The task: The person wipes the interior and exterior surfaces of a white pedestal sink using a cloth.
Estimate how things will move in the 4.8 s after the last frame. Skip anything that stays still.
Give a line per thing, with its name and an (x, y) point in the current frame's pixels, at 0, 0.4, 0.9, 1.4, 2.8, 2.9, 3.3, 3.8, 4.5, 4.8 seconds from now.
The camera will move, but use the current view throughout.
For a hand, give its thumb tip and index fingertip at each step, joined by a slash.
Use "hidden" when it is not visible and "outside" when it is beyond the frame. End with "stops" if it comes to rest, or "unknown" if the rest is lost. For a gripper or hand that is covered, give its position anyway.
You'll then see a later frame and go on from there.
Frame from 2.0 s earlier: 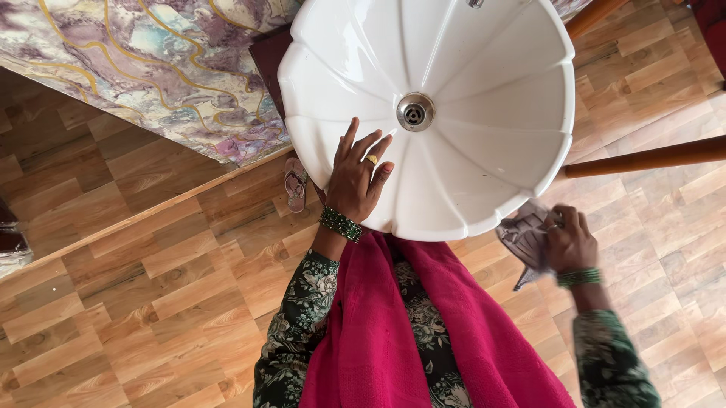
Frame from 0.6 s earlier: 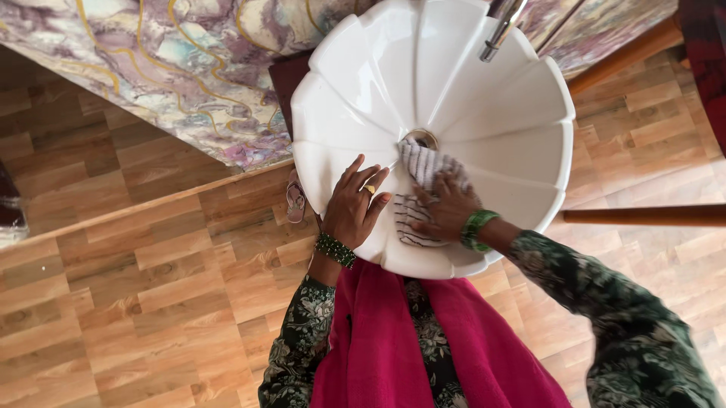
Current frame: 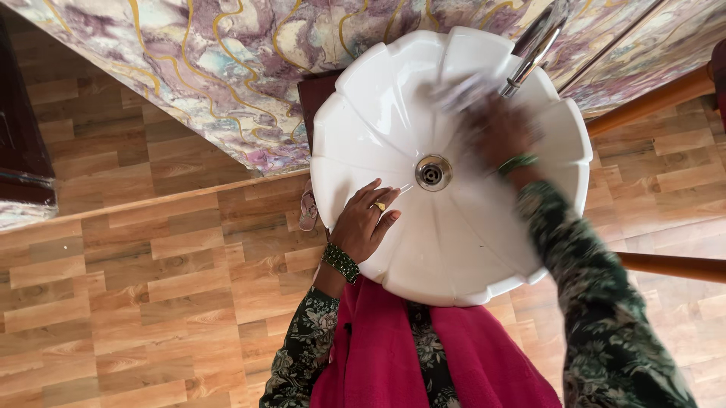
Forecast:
striped grey and white cloth: (471, 104) (531, 112) (418, 202) (519, 150) (490, 260) (475, 261) (420, 172) (378, 86) (438, 114) (459, 69)
right hand: (472, 132)/(481, 99) (501, 124)/(502, 107) (418, 232)/(410, 208) (508, 166)/(505, 134) (479, 281)/(480, 261) (467, 299)/(457, 258) (405, 218)/(400, 171) (352, 116)/(358, 61) (429, 138)/(429, 110) (427, 92)/(430, 47)

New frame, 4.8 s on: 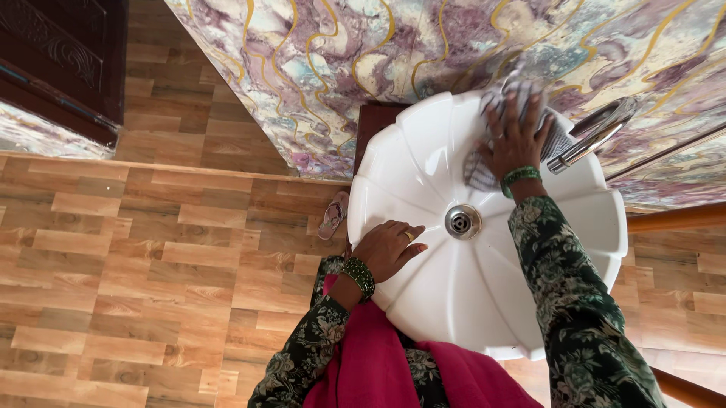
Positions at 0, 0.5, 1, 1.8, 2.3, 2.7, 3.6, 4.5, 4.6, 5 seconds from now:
striped grey and white cloth: (513, 130) (451, 240) (383, 143) (426, 208) (445, 195) (479, 185) (465, 206) (496, 298) (457, 304) (475, 309)
left hand: (425, 246)/(420, 228) (421, 251)/(420, 223) (426, 264)/(426, 218) (425, 266)/(420, 211) (427, 265)/(433, 214) (429, 246)/(429, 197) (423, 237)/(424, 198) (418, 234)/(420, 213) (418, 236)/(420, 217) (416, 242)/(419, 221)
right hand: (477, 142)/(491, 104) (426, 249)/(428, 214) (369, 166)/(368, 136) (399, 247)/(403, 220) (426, 215)/(425, 191) (452, 201)/(460, 175) (444, 232)/(440, 205) (486, 303)/(497, 293) (448, 302)/(457, 296) (469, 321)/(472, 298)

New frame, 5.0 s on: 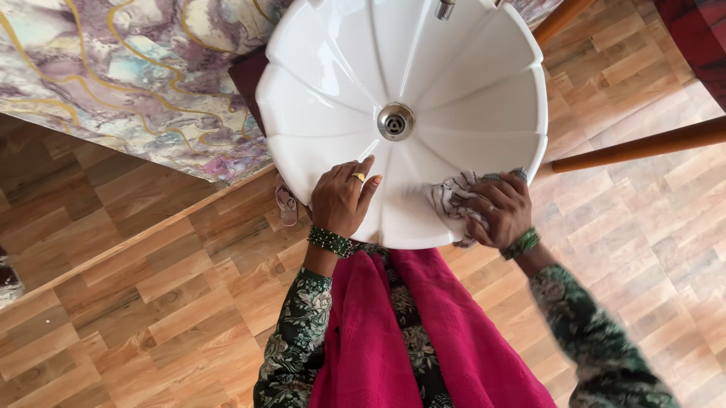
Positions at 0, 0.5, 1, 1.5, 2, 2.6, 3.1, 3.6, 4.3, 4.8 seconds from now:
striped grey and white cloth: (467, 202) (498, 118) (472, 192) (522, 142) (514, 23) (562, 98) (517, 99) hidden hidden (524, 124)
left hand: (380, 177)/(370, 157) (377, 179)/(369, 162) (376, 180)/(369, 160) (434, 186)/(426, 156) (552, 193)/(534, 146) (564, 164)/(540, 125) (570, 156)/(543, 122) (571, 165)/(549, 131) (578, 158)/(543, 122) (571, 162)/(545, 125)
right hand: (469, 216)/(459, 194) (492, 119)/(494, 99) (472, 202)/(471, 186) (528, 139)/(525, 135) (520, 59)/(524, 25) (580, 101)/(568, 87) (485, 142)/(482, 121) (449, 68)/(439, 54) (480, 113)/(472, 100) (486, 125)/(480, 113)

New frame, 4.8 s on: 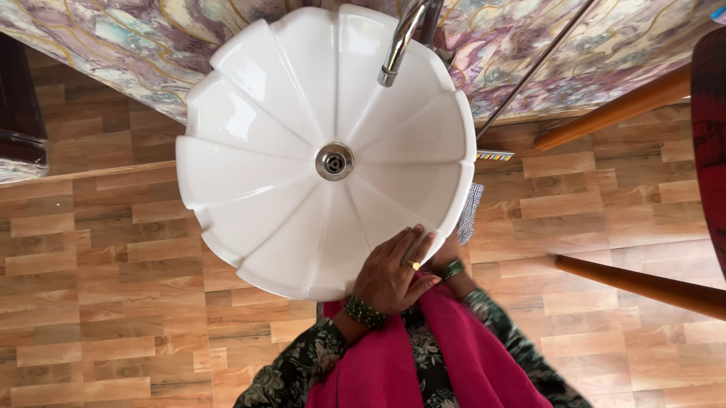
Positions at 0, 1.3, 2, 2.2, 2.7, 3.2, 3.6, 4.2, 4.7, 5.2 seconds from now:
striped grey and white cloth: (470, 211) hidden (310, 240) (294, 240) (213, 238) (230, 217) (245, 209) (268, 154) (259, 94) (275, 99)
left hand: (438, 279)/(428, 229) (426, 299)/(430, 260) (264, 257)/(268, 247) (248, 256)/(241, 234) (239, 279)/(255, 257) (260, 259)/(248, 238) (277, 242)/(266, 213) (293, 152)/(285, 128) (282, 86)/(283, 61) (319, 86)/(332, 51)
right hand: (430, 196)/(434, 181) (416, 226)/(418, 217) (366, 220)/(371, 215) (339, 224)/(343, 215) (208, 252)/(183, 232) (222, 249)/(201, 242) (265, 241)/(259, 231) (279, 255)/(287, 247) (306, 271)/(310, 264) (314, 274)/(319, 268)

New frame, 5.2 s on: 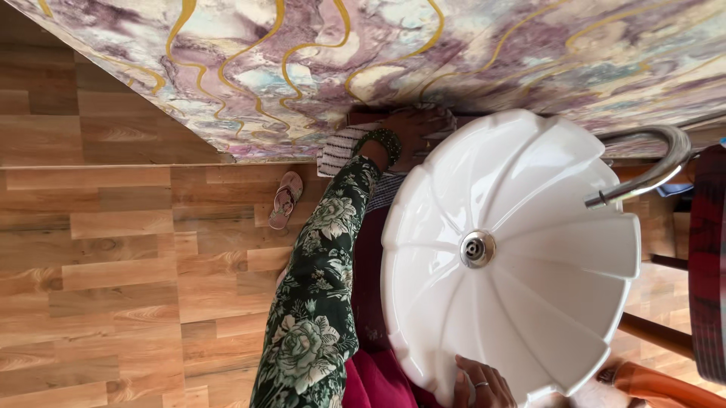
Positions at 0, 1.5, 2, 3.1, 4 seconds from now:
striped grey and white cloth: (369, 153) (368, 274) (364, 285) (361, 225) (362, 164)
left hand: (431, 155)/(452, 124) (413, 320)/(408, 294) (402, 281)/(394, 246) (398, 230)/(389, 197) (393, 186)/(392, 164)
right hand: (464, 369)/(462, 359) (455, 345)/(459, 352) (446, 333)/(450, 341) (427, 376)/(449, 368) (434, 383)/(457, 370)

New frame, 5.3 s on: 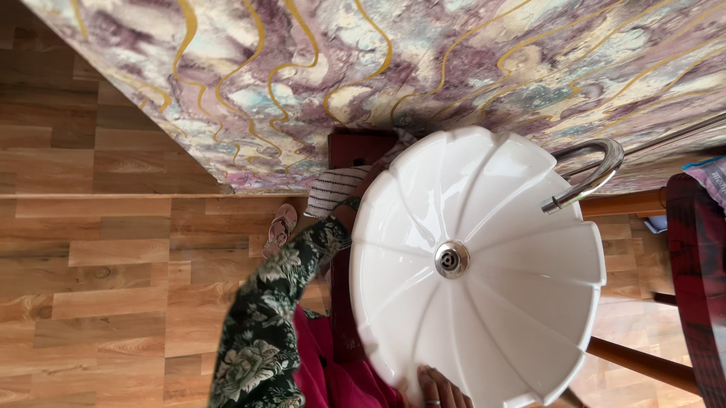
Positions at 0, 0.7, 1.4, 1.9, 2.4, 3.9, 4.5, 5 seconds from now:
striped grey and white cloth: (343, 187) (340, 175) (341, 197) (343, 338) outside (431, 380) outside (437, 389)
left hand: (404, 181)/(413, 164) (404, 166)/(412, 148) (370, 216)/(346, 186) (385, 354)/(383, 330) (369, 406)/(371, 401) (425, 405)/(428, 399) outside/(374, 407) outside/(438, 387)
right hand: (407, 372)/(427, 360) (411, 377)/(429, 366) (401, 387)/(426, 377) (402, 379)/(424, 373) outside/(423, 376) (459, 394)/(456, 370) outside outside/(448, 383)

